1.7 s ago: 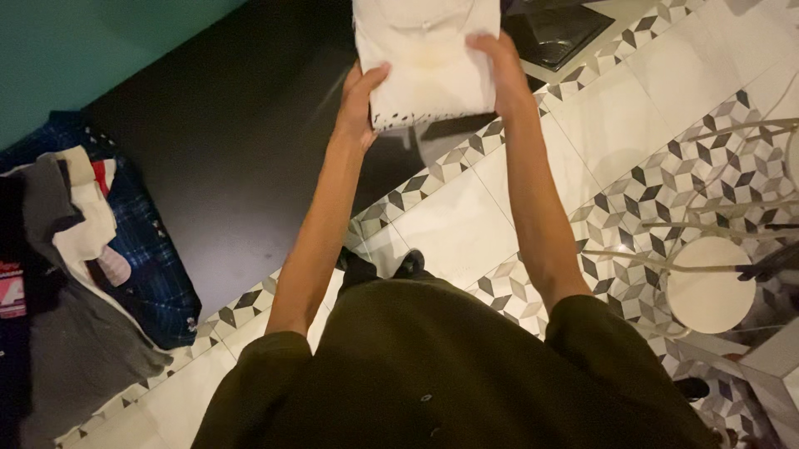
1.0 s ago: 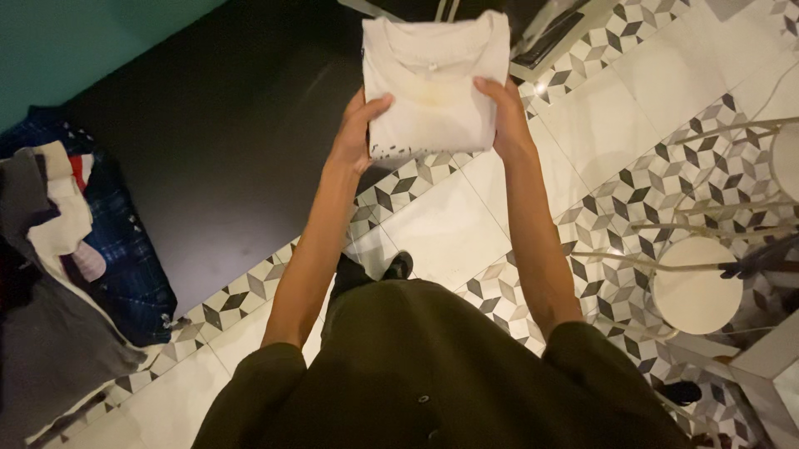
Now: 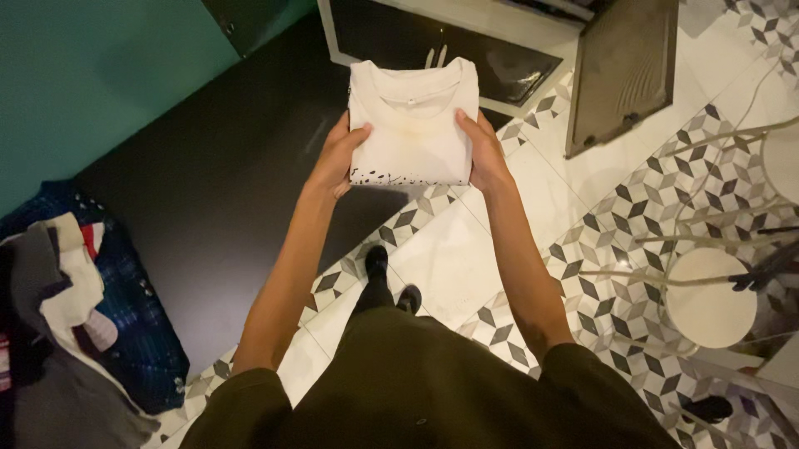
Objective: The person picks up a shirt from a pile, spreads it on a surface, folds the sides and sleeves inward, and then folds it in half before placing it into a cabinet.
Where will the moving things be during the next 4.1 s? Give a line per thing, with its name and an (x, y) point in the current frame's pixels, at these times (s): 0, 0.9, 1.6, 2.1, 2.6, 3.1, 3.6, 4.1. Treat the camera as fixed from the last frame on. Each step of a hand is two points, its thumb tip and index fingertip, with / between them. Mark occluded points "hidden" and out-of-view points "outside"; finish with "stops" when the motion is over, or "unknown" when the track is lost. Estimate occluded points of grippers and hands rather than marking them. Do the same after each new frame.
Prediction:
folded white T-shirt with black speckles: (412, 125) outside outside outside outside outside outside outside
left hand: (370, 126)/(370, 103) outside outside unknown
right hand: (460, 112)/(452, 100) outside outside outside outside outside outside outside

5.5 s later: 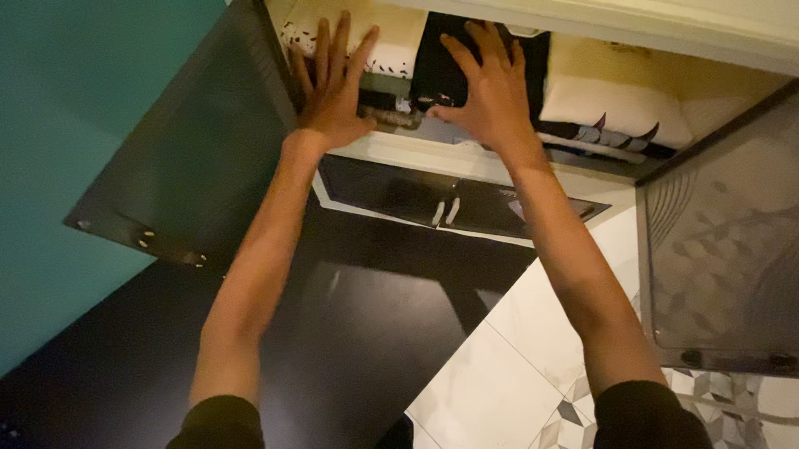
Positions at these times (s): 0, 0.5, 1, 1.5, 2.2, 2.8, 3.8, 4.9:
folded white T-shirt with black speckles: (360, 35) (354, 35) (361, 39) (373, 45) (427, 75) stops
left hand: (380, 121)/(372, 28) (328, 71)/(360, 18) (370, 106)/(354, 20) (353, 99)/(349, 24) (465, 114)/(511, 53) (451, 100)/(493, 50) (405, 143)/(396, 84) (405, 267)/(376, 218)
right hand: (434, 112)/(445, 34) (425, 114)/(432, 39) (474, 135)/(486, 47) (549, 150)/(578, 60) (572, 119)/(597, 41) (563, 129)/(590, 57) (546, 155)/(578, 87) (520, 259)/(560, 210)

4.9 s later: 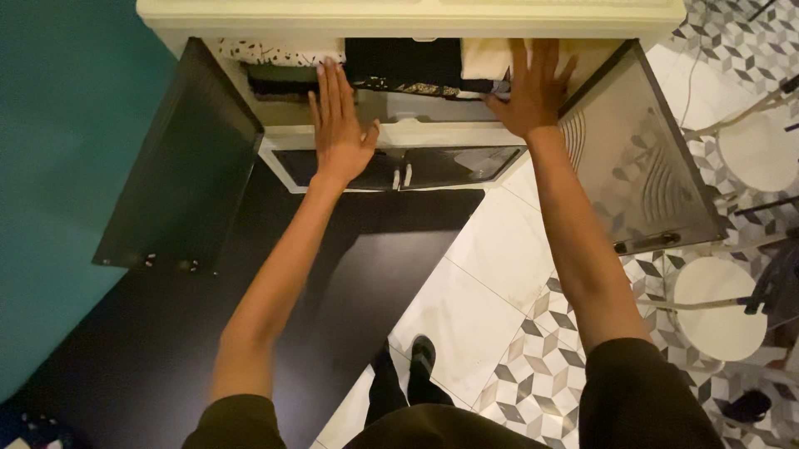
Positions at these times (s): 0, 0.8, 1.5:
left hand: (375, 121)/(335, 69) (336, 448)/(295, 419) outside
right hand: (485, 100)/(516, 35) (414, 414)/(426, 372) outside

